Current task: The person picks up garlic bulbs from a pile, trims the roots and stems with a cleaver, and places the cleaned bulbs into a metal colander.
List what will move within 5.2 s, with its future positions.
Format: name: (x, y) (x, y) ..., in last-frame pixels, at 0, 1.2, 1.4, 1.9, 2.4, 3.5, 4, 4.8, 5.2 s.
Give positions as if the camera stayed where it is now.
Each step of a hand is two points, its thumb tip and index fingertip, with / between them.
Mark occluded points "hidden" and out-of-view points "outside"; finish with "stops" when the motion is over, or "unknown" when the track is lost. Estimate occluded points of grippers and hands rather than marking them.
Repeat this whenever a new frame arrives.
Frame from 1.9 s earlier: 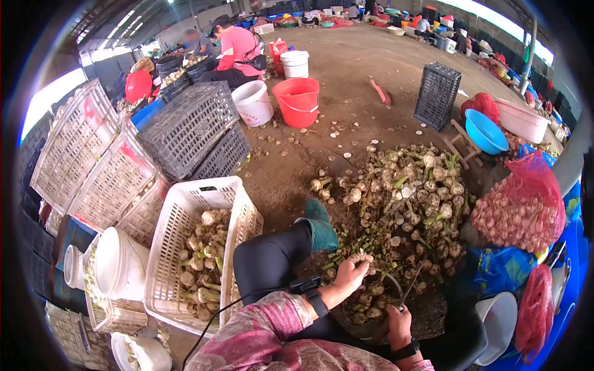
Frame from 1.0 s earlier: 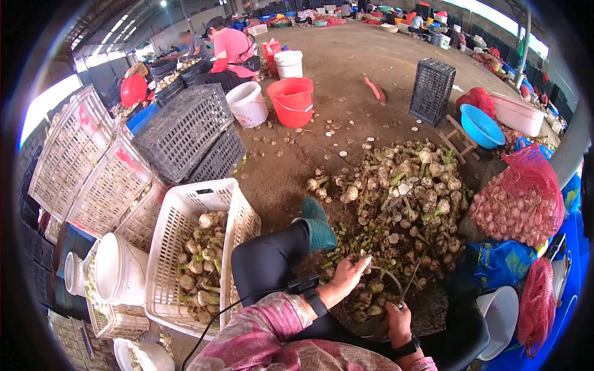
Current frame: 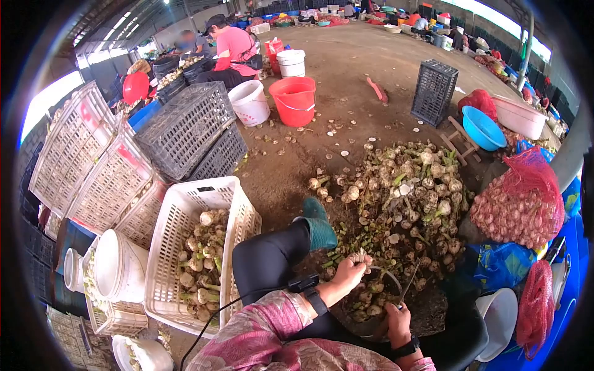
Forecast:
steel cleaver: (409, 286) (409, 283) (415, 280) (432, 267) (426, 267) (409, 267) (369, 282) (411, 264) (418, 254)
garlic bulb with stem: (353, 193) (353, 193) (353, 193) (353, 193) (361, 181) (388, 262) (381, 265) (381, 278) (379, 250)
bunch of dry garlic skins: (361, 261) (360, 255) (359, 229) hidden hidden hidden hidden hidden hidden
left hand: (364, 265)/(368, 263) (369, 257)/(369, 259) (367, 235)/(368, 230) (342, 194)/(341, 202) (360, 184)/(351, 185) (388, 282)/(394, 262) (367, 272)/(380, 265) (376, 298)/(383, 268) (381, 268)/(368, 228)
right hand: (388, 305)/(387, 302) (387, 305)/(387, 305) (394, 300)/(393, 299) (416, 281)/(411, 285) (411, 280)/(408, 281) (407, 289)/(417, 288) (383, 295)/(390, 289) (401, 286)/(406, 288) (409, 277)/(410, 278)

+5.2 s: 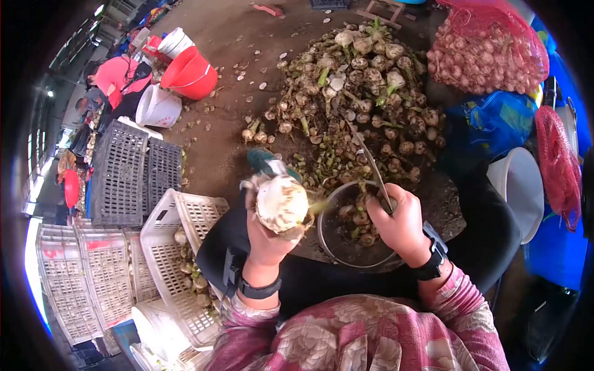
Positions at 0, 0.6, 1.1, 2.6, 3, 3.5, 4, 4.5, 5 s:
steel cleaver: (370, 162) (394, 151) (402, 150) (334, 245) (351, 175) (377, 154) (373, 188) (447, 137) (436, 142)
garlic bulb with stem: (282, 204) (289, 184) hidden hidden hidden hidden hidden hidden hidden
garlic bulb with stem: hidden hidden hidden (333, 209) (331, 236) (298, 198) (267, 205) (357, 209) (357, 209)
bunch of dry garlic skins: hidden (269, 157) hidden (321, 191) (304, 185) (281, 177) (262, 169) (341, 128) (358, 131)
left hand: (302, 226)/(270, 174) (297, 195)/(299, 169) (297, 138)/(298, 141) (334, 215)/(348, 197) (344, 240)/(335, 205) (315, 211)/(289, 170) (285, 212)/(277, 165) (350, 137)/(343, 130) (371, 113)/(363, 102)
right hand: (371, 199)/(376, 197) (387, 191)/(388, 188) (386, 183)/(384, 185) (373, 245)/(382, 231) (378, 214)/(384, 208) (374, 193)/(380, 193) (384, 207)/(387, 206) (424, 173)/(423, 178) (422, 160)/(421, 166)

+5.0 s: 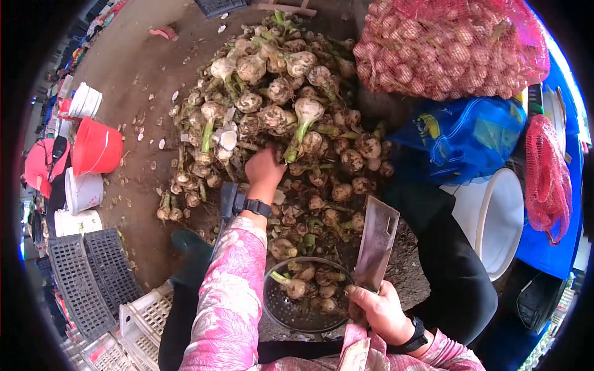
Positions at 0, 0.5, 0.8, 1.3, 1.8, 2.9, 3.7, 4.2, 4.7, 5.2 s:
steel cleaver: (375, 245) (417, 297) outside (257, 356) (248, 333) (301, 297) (307, 307) (397, 183) (387, 165) (278, 316)
garlic bulb with stem: hidden (297, 313) outside (267, 354) (273, 334) outside outside (304, 310) hidden hidden
bunch of dry garlic skins: (254, 260) (279, 308) hidden hidden hidden hidden outside (265, 302) (275, 286) (251, 322)
left hand: (284, 167)/(271, 151) (293, 340)/(293, 296) outside outside/(260, 359) (289, 357)/(279, 336) outside outside (280, 311)/(270, 297) (283, 292)/(281, 280) (186, 353)/(191, 327)
right hand: (350, 288)/(350, 296) (344, 347)/(344, 330) outside outside (286, 357)/(294, 348) (319, 323)/(327, 317) (311, 329)/(316, 316) (376, 214)/(385, 210) (374, 203)/(377, 198) (274, 352)/(279, 338)

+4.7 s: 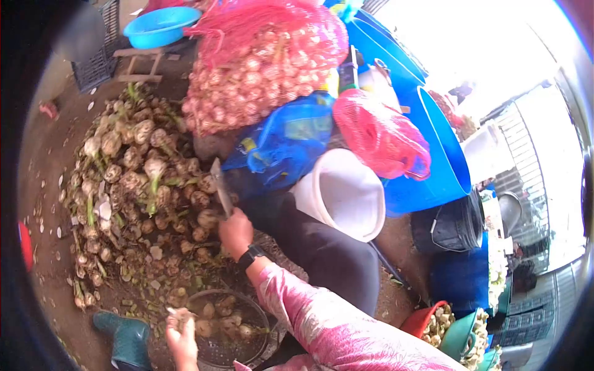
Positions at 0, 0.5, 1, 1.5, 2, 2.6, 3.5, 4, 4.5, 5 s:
steel cleaver: (222, 188) (167, 313) outside (188, 282) outside (176, 360) (222, 237) (143, 293) (196, 346) (206, 370)
garlic bulb with stem: hidden outside outside outside outside outside (191, 335) hidden hidden hidden
garlic bulb with stem: hidden hidden hidden hidden hidden hidden hidden (159, 309) outside outside
bunch of dry garlic skins: (178, 317) (169, 348) outside outside outside outside (178, 334) (168, 369) outside hidden
left hand: (186, 320)/(180, 311) outside/(124, 359) outside outside outside outside (192, 338)/(183, 331) (151, 344)/(151, 331) outside outside
right hand: (223, 222)/(224, 217) (189, 356)/(188, 345) (230, 370)/(228, 359) (214, 311)/(220, 303) outside outside (209, 256)/(223, 256) (181, 324)/(184, 310) (230, 369)/(235, 357) (226, 359)/(223, 349)

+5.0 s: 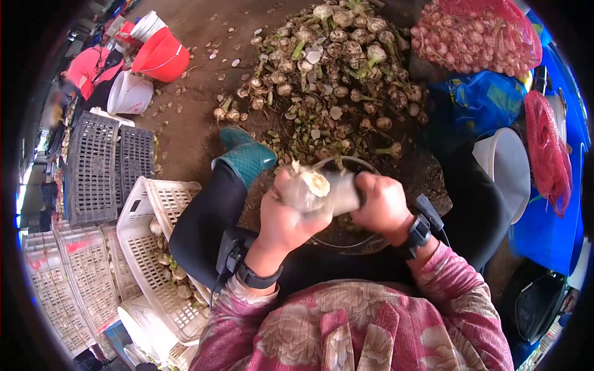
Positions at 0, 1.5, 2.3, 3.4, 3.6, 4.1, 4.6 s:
steel cleaver: (327, 194) (332, 116) (366, 121) (359, 123) (319, 136) (392, 101) (367, 122)
garlic bulb with stem: (308, 188) (331, 171) hidden hidden hidden hidden hidden
garlic bulb with stem: hidden hidden (271, 165) (249, 184) (242, 188) (325, 185) hidden
bunch of dry garlic skins: hidden (311, 153) hidden (220, 163) (220, 173) (319, 168) (325, 169)
left hand: (329, 215)/(318, 183) (322, 159)/(319, 153) (291, 182)/(278, 145) (270, 212)/(239, 155) (257, 198)/(231, 162) (340, 194)/(330, 174) (334, 178)/(332, 169)
right hand: (357, 197)/(365, 185) (336, 142)/(348, 139) (367, 165)/(379, 164) (355, 159)/(364, 158) (343, 180)/(354, 174) (385, 133)/(390, 132) (379, 141)/(383, 136)

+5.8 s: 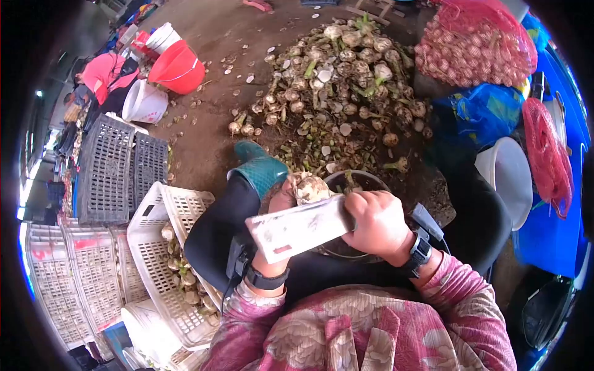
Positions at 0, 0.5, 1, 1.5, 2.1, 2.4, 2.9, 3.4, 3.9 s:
steel cleaver: (301, 227) (335, 162) (345, 161) (425, 131) (414, 122) (333, 116) (313, 214) (352, 165) (357, 131)
garlic bulb with stem: (310, 191) (323, 185) (288, 186) (341, 194) hidden hidden hidden hidden hidden
garlic bulb with stem: (402, 164) (402, 164) (402, 164) (402, 164) (396, 125) (328, 121) (306, 186) (322, 205) (284, 183)
bunch of dry garlic skins: (291, 183) (280, 179) (266, 175) (319, 176) (329, 163) (305, 151) (293, 156) (280, 161) (264, 167)
left hand: (282, 181)/(312, 179) (339, 203)/(319, 164) (307, 186)/(282, 160) (337, 184)/(326, 173) (339, 169)/(339, 162) (321, 156)/(312, 143) (289, 194)/(317, 180) (323, 221)/(320, 184) (296, 191)/(275, 164)
right hand: (342, 224)/(352, 207) (364, 184)/(371, 179) (350, 192)/(355, 190) (411, 159)/(415, 161) (398, 137)/(410, 137) (340, 149)/(340, 124) (351, 217)/(361, 202) (374, 191)/(381, 189) (357, 174)/(365, 174)

